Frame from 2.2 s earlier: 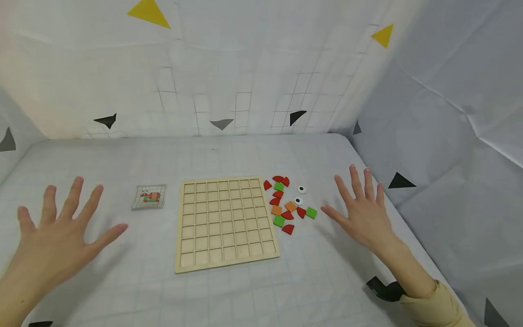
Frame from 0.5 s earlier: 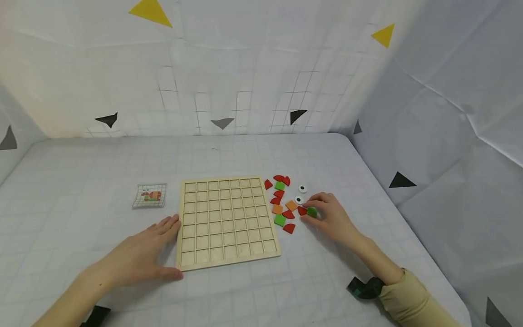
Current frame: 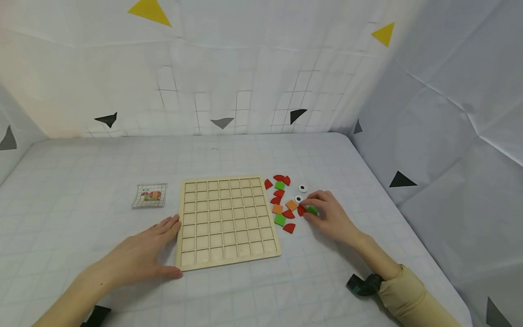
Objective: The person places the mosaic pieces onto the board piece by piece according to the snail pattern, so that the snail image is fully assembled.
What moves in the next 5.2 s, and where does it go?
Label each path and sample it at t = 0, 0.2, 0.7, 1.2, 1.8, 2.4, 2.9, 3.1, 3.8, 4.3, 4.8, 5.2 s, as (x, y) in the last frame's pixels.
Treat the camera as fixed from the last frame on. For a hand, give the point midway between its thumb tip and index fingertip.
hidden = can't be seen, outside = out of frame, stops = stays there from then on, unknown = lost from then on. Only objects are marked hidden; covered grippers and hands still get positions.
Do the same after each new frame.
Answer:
red quarter-circle mosaic piece: (301, 211) (301, 209) (300, 209) (297, 209) (296, 204) (271, 201) (253, 202) (252, 200) stops
right hand: (307, 211) (303, 211) (302, 212) (300, 213) (299, 209) (274, 205) (257, 207) (255, 204) (251, 203) (250, 203) (251, 203) (260, 200)

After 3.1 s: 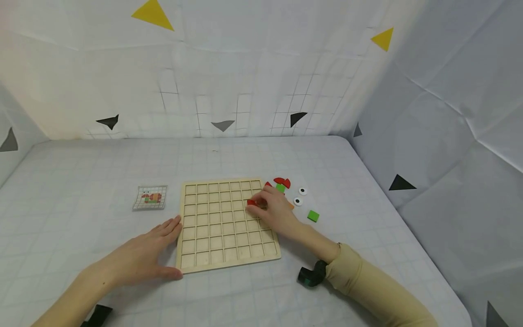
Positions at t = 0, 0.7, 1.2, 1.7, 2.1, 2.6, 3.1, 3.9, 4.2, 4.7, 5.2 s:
red quarter-circle mosaic piece: (288, 217) (288, 217) (288, 217) (288, 217) (288, 217) (288, 217) (288, 217) (287, 215) (286, 213) (287, 210) (272, 213)
right hand: (255, 207) (252, 205) (250, 205) (251, 205) (260, 202) (281, 203) (291, 212) (293, 218) (289, 217) (289, 215) (275, 217)

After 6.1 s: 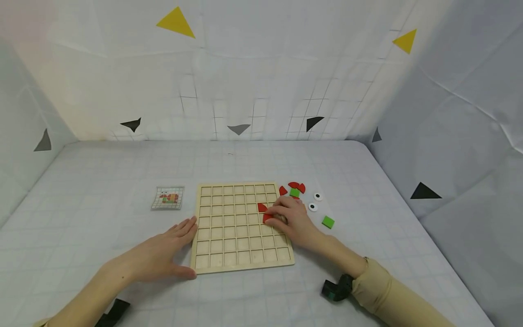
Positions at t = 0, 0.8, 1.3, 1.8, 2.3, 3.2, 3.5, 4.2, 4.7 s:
orange square mosaic piece: (302, 209) (302, 209) (302, 209) hidden hidden (301, 209) (301, 209) (300, 206) (289, 208)
right hand: (271, 220) (268, 219) (270, 217) (271, 216) (287, 212) (307, 211) (307, 211) (307, 210) (295, 212)

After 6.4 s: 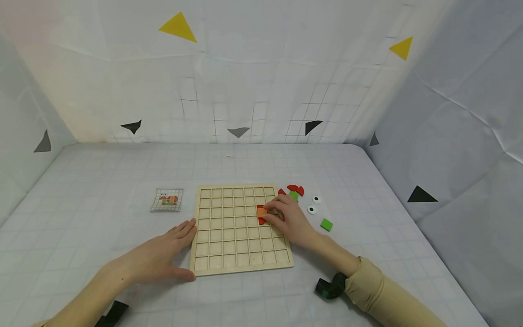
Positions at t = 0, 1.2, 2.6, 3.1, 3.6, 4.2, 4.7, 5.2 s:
orange square mosaic piece: (261, 212) (253, 211) stops
right hand: (269, 214) (258, 212) (278, 206) (294, 217) (299, 222) stops

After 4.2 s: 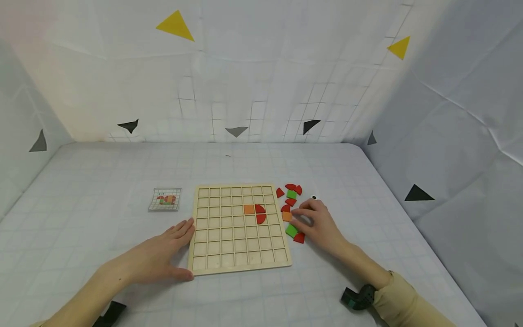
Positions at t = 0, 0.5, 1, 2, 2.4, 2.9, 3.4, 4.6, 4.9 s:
orange square mosaic piece: (287, 216) (287, 216) (288, 215) (271, 215) (264, 217) (256, 219) (252, 219) stops
right hand: (296, 219) (295, 220) (295, 220) (279, 219) (273, 220) (265, 221) (260, 222) (259, 220) (268, 212)

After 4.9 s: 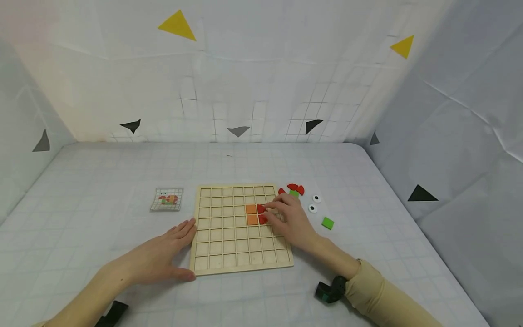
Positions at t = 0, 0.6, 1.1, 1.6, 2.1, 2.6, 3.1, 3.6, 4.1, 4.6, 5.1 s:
red quarter-circle mosaic piece: (294, 202) (294, 202) (293, 201) (294, 199) (288, 198) (271, 206) (260, 212) (254, 212) (251, 211) (243, 210) (240, 210)
right hand: (270, 212) (301, 204) (301, 204) (301, 202) (296, 203) (280, 210) (268, 214) (262, 214) (257, 214) (250, 213) (248, 211)

